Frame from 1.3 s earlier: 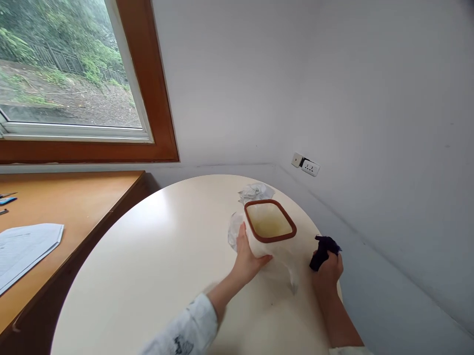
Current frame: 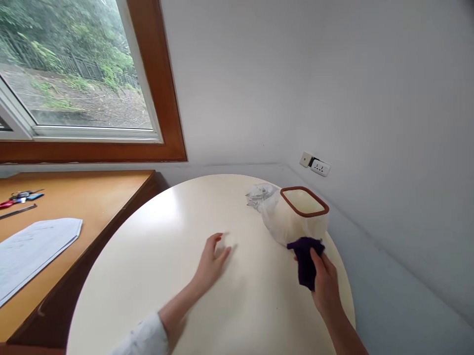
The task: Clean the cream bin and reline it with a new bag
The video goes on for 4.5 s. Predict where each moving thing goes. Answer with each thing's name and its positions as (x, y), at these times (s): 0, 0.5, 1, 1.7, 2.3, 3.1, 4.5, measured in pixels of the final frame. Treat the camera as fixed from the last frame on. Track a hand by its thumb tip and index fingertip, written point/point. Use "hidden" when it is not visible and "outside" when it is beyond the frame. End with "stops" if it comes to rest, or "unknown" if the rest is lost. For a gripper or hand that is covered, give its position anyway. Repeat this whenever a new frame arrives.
purple cloth: (306, 259) (232, 252) (225, 262) (227, 262) (224, 250) (230, 260) (225, 258)
left hand: (230, 246)/(226, 237) (226, 252)/(229, 258) (220, 250)/(216, 254) (216, 262)/(221, 258) (208, 247)/(209, 249) (211, 247)/(216, 250) (200, 246)/(198, 251)
right hand: (310, 249)/(303, 248) (238, 240)/(229, 239) (233, 246)/(231, 249) (239, 244)/(241, 236) (241, 243)/(241, 240) (248, 239)/(245, 237) (244, 245)/(244, 248)

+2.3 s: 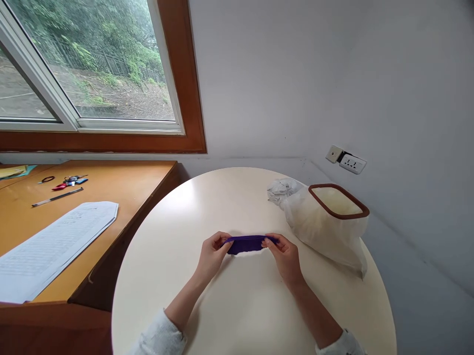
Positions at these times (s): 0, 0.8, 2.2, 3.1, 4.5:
purple cloth: (248, 244) (253, 254) (249, 252) (246, 256) (231, 251)
left hand: (233, 240)/(234, 242) (236, 240)/(240, 244) (225, 238)/(223, 243) (256, 269)/(247, 260) (184, 239)/(183, 247)
right hand: (266, 239)/(265, 236) (274, 236)/(270, 233) (270, 241)/(268, 244) (252, 251)/(245, 246) (264, 262)/(256, 245)

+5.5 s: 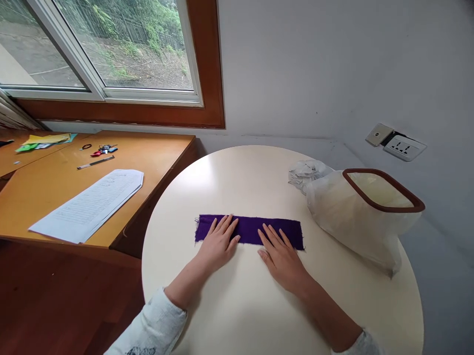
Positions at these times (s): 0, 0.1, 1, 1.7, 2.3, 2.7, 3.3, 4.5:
purple cloth: (249, 231) (249, 231) (252, 231) (256, 228) (222, 231) (220, 232) (224, 230) (250, 236)
left hand: (239, 237)/(239, 220) (237, 236)/(238, 219) (223, 228)/(221, 217) (221, 219)/(222, 221) (198, 209)/(208, 218) (207, 217)/(209, 217) (205, 224)/(206, 221) (225, 236)/(231, 239)
right hand: (261, 251)/(258, 230) (262, 251)/(260, 230) (289, 234)/(289, 221) (299, 222)/(299, 228) (209, 219)/(208, 208) (239, 220)/(234, 213) (247, 224)/(254, 228) (248, 229)/(249, 214)

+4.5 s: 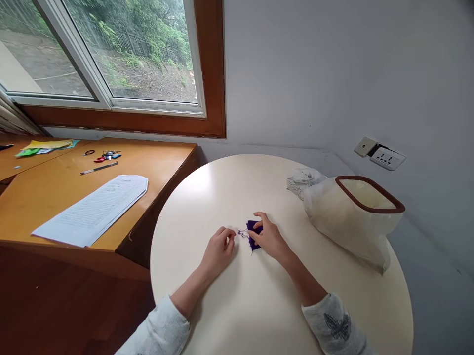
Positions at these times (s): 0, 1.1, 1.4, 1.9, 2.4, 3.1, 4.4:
translucent white bin liner: (349, 223) (349, 223) (349, 223) (349, 223) (349, 223) (349, 223) (339, 217)
purple cloth: (256, 236) (348, 265) (356, 266) (363, 270) stops
left hand: (232, 237)/(237, 239) (234, 235)/(238, 237) (232, 236)/(236, 238) (235, 251)/(240, 228) (238, 248)/(242, 226) (238, 247)/(242, 226) (240, 224)/(236, 232)
right hand: (253, 230)/(253, 216) (342, 282)/(335, 254) (350, 277)/(343, 250) (293, 254)/(285, 238) unknown

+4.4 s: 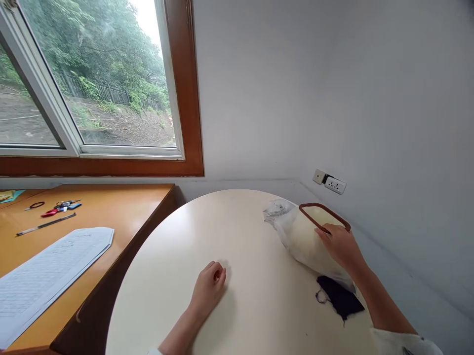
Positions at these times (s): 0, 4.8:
cream bin: (317, 239) (234, 256)
translucent white bin liner: (311, 246) (237, 266)
brown bin rim ring: (324, 219) (229, 245)
left hand: (223, 269)/(219, 280) (232, 275)/(211, 245)
right hand: (319, 229)/(323, 239) (220, 272)/(219, 275)

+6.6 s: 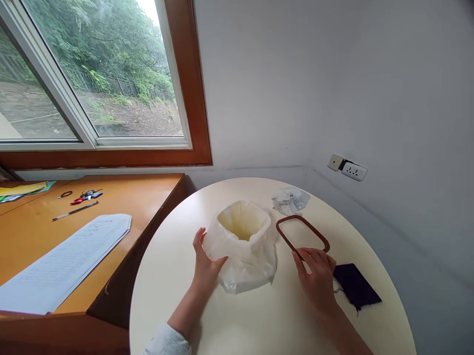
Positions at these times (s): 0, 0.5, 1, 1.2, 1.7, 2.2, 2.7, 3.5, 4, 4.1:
brown bin rim ring: (303, 239) (301, 248) (298, 250) (298, 250) (295, 250) (296, 249) (299, 253) stops
left hand: (232, 254)/(202, 229) (230, 254)/(204, 229) (233, 255)/(206, 229) (235, 258)/(207, 229) (227, 259)/(210, 232) (203, 251)/(200, 234) (201, 240)/(200, 238) (202, 237)/(199, 242) (202, 231)/(207, 223) (210, 229)/(213, 219)
right hand: (296, 255)/(295, 254) (294, 256)/(293, 257) (292, 256)/(290, 256) (293, 256)/(291, 258) (295, 259)/(292, 261) (296, 259)/(291, 261) (276, 243)/(272, 232) (282, 228)/(280, 230) (291, 218)/(277, 219) (287, 220)/(274, 222)

